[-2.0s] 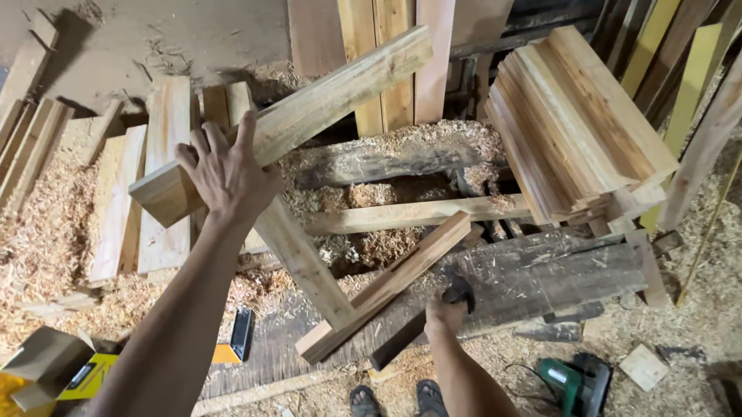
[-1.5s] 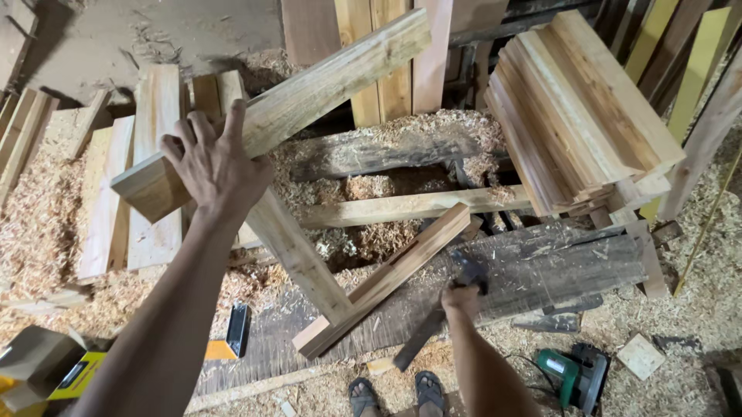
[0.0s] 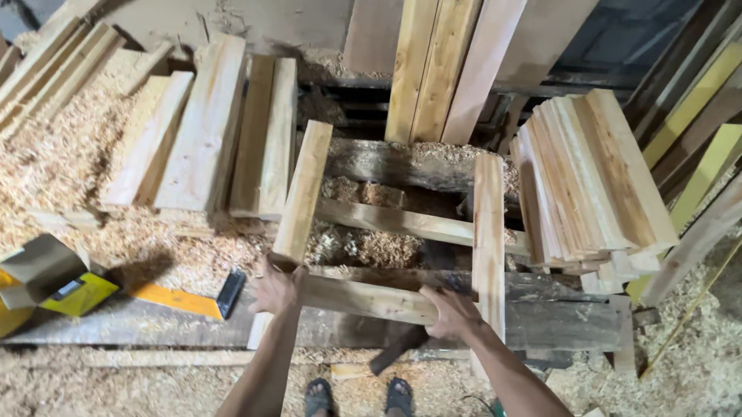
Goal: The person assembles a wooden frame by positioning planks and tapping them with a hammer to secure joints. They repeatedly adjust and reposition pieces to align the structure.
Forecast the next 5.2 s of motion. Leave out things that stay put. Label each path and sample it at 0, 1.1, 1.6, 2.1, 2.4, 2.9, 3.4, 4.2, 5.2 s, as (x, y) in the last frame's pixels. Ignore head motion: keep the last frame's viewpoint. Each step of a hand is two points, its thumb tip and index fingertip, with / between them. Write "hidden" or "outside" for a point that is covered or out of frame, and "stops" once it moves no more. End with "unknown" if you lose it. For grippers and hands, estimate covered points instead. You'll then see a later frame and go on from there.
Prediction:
claw hammer: (412, 338) (412, 338) (412, 338) (457, 385) (473, 400) (521, 348) (519, 347) (532, 348) (532, 348)
H-shaped wooden frame: (371, 301) (401, 297) (405, 296) (407, 298) (404, 302) (404, 303) stops
pale plank with yellow streak: hidden hidden hidden hidden hidden hidden hidden (378, 373) (352, 379)
left hand: (304, 270)/(268, 255) (385, 310)/(391, 273) (391, 313)/(395, 282) (395, 314)/(400, 276) (393, 320)/(397, 278) (413, 323)/(418, 288) (431, 338)/(430, 306) (392, 403)/(391, 403) (341, 393)/(339, 389)
right hand: (432, 329)/(421, 284) (443, 318)/(431, 286) (417, 336)/(424, 345) (438, 399)/(440, 397) (455, 416)/(458, 410) (495, 346)/(507, 356) (503, 348)/(528, 346) (418, 402)/(417, 397) (363, 383)/(364, 381)

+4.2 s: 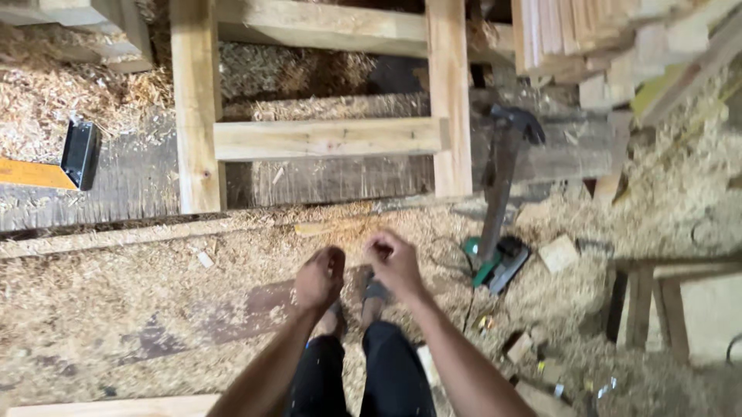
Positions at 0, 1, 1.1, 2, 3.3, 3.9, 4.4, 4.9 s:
pale plank with yellow streak: (322, 227) (307, 236) (305, 235) (332, 247) (353, 157) (341, 84) (296, 26) (312, 20)
left hand: (339, 256)/(340, 255) (300, 250)/(298, 245) (301, 245)/(297, 242) (320, 251)/(325, 238) (268, 142)/(276, 139) (282, 63)/(306, 63) (245, 35)/(258, 31) (251, 14)/(277, 37)
right hand: (369, 251)/(368, 247) (317, 238)/(318, 236) (312, 234)/(312, 228) (344, 237)/(336, 234) (339, 119)/(362, 154) (373, 110)/(347, 78) (432, 54)/outside (441, 51)/(441, 50)

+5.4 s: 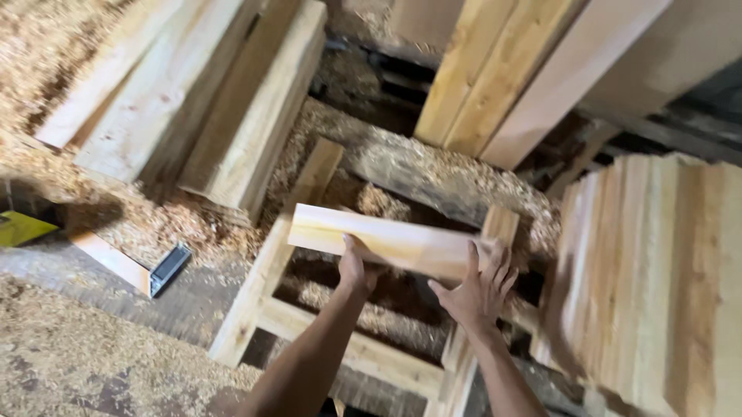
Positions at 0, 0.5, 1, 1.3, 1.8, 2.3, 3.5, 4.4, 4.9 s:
claw hammer: (514, 406) (514, 406) (514, 406) (514, 406) (514, 406) (514, 406) outside (486, 380) (464, 292)
H-shaped wooden frame: (359, 351) (359, 351) (355, 355) (354, 352) (358, 357) (359, 355) (327, 343) (327, 343) (343, 349)
pale plank with yellow streak: (392, 243) (402, 272) (391, 278) (395, 272) (395, 259) (393, 258) (388, 257) (385, 255) (382, 256)
left hand: (345, 235)/(365, 238) (337, 241)/(327, 245) (301, 246)/(272, 231) (295, 251)/(274, 233) (296, 255)/(273, 234) (322, 258)/(289, 218) (487, 363)/(478, 352) (441, 298)/(427, 308) (444, 290)/(451, 303)
right hand: (434, 283)/(474, 239) (414, 316)/(431, 268) (398, 320)/(418, 269) (405, 306)/(417, 253) (405, 292)/(414, 239) (400, 288)/(420, 247) (482, 413)/(498, 407) (471, 367)/(471, 366) (459, 291)/(473, 262)

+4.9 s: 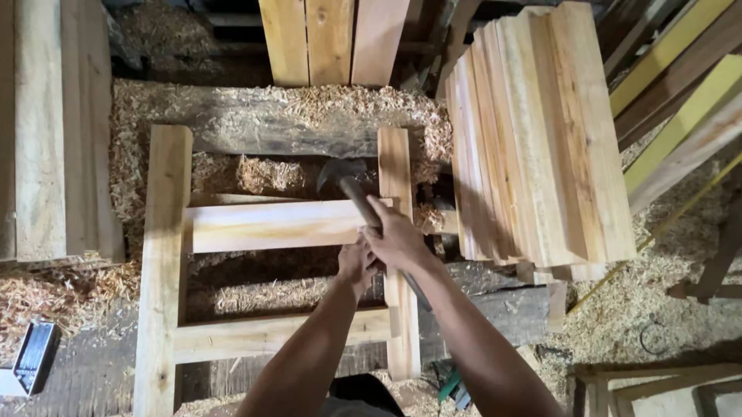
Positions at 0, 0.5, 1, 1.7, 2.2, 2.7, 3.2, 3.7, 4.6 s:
claw hammer: (377, 226) (389, 230) (404, 225) (439, 246) (441, 266) (437, 267) (441, 264) (441, 264) (432, 289)
H-shaped wooden frame: (278, 336) (279, 333) (280, 332) (278, 332) (278, 332) (278, 332) (278, 332) (295, 329) (277, 328)
left hand: (363, 230)/(376, 238) (364, 234)/(373, 239) (364, 234)/(359, 238) (369, 223)/(364, 229) (383, 241)/(375, 238) (362, 232)/(358, 233) (367, 235)/(362, 240) (214, 214)/(160, 221) (353, 230)/(316, 185)
right hand: (368, 229)/(374, 194) (384, 231)/(387, 200) (397, 231)/(396, 203) (431, 233)/(425, 237) (443, 253)/(437, 262) (441, 249)/(432, 253) (442, 249)/(435, 255) (441, 250)/(437, 254) (441, 268)/(431, 281)

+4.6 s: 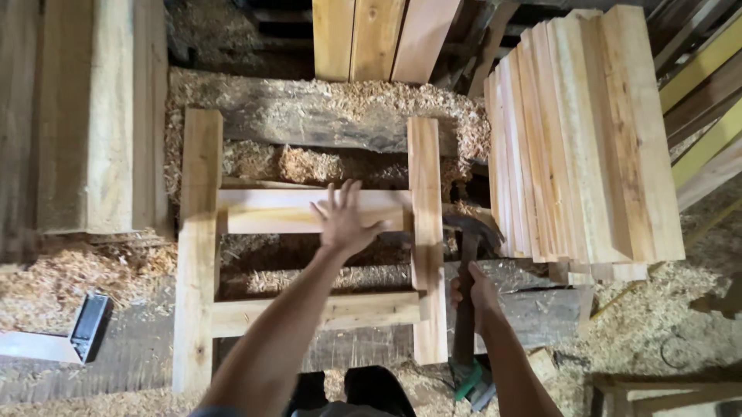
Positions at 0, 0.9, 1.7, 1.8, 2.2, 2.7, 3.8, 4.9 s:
claw hammer: (467, 284) (456, 271) (462, 243) (470, 234) (506, 186) (529, 132) (298, 202) (308, 218)
H-shaped wooden frame: (325, 313) (325, 313) (317, 317) (315, 315) (337, 345) outside outside hidden
pale plank with yellow streak: (311, 211) (313, 213) (330, 205) (334, 194) (334, 158) (310, 193) (275, 242) (246, 317)
left hand: (391, 223)/(355, 178) (337, 200)/(297, 177) (226, 218)/(169, 229) (226, 216)/(173, 226) (215, 219)/(160, 227) (253, 313)/(247, 326) (302, 293)/(304, 291) (124, 322)/outside
right hand: (473, 265)/(462, 278) (441, 262)/(444, 262) (444, 234)/(451, 230) (452, 229)/(460, 226) (485, 177)/(500, 165) (482, 152)/(510, 109) (286, 286)/(301, 186) (291, 289)/(328, 214)

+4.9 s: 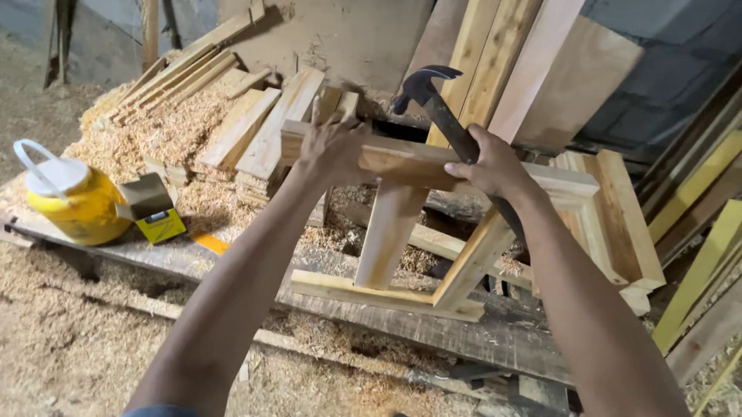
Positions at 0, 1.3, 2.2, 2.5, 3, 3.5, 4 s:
claw hammer: (461, 144) (485, 137) (473, 121) (467, 145) (490, 161) (575, 173) (586, 169)
H-shaped wooden frame: (473, 257) (483, 256) (483, 258) (482, 260) (488, 265) (489, 252) (487, 250)
left hand: (376, 182)/(370, 121) (367, 182)/(372, 131) (363, 180)/(362, 139) (361, 180)/(364, 139) (380, 191)/(384, 131) (411, 157)/(428, 127) (415, 162)/(422, 135)
right hand: (448, 169)/(465, 149) (471, 144)/(467, 94) (471, 144)/(458, 98) (462, 155)/(445, 106) (484, 174)/(471, 124) (567, 171)/(569, 125) (578, 180)/(574, 137)

